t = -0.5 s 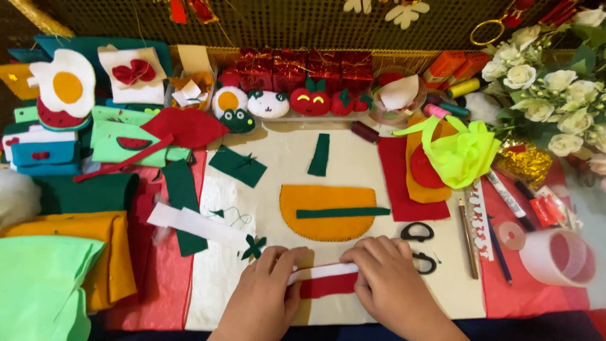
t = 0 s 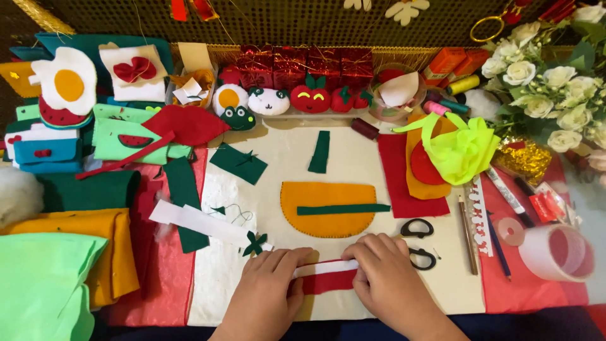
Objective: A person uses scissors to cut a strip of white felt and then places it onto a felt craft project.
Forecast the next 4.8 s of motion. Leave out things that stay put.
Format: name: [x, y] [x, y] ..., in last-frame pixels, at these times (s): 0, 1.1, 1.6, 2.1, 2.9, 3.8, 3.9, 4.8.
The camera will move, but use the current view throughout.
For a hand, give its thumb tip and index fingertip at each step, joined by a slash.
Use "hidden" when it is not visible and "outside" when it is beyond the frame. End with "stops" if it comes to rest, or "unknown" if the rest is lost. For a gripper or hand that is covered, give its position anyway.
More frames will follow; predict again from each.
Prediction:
red felt piece with white felt strip: [328, 277] [324, 279] [330, 275] [334, 275] [352, 311] outside outside [344, 321]
left hand: [302, 289]/[312, 254] [320, 300]/[315, 252] [300, 273]/[300, 242] [296, 270]/[301, 256] [330, 321]/[345, 296] outside outside outside/[356, 303]
right hand: [359, 270]/[345, 258] [357, 272]/[347, 257] [370, 273]/[373, 266] [377, 270]/[375, 251] [382, 299]/[375, 282] outside outside [412, 242]/[411, 195]

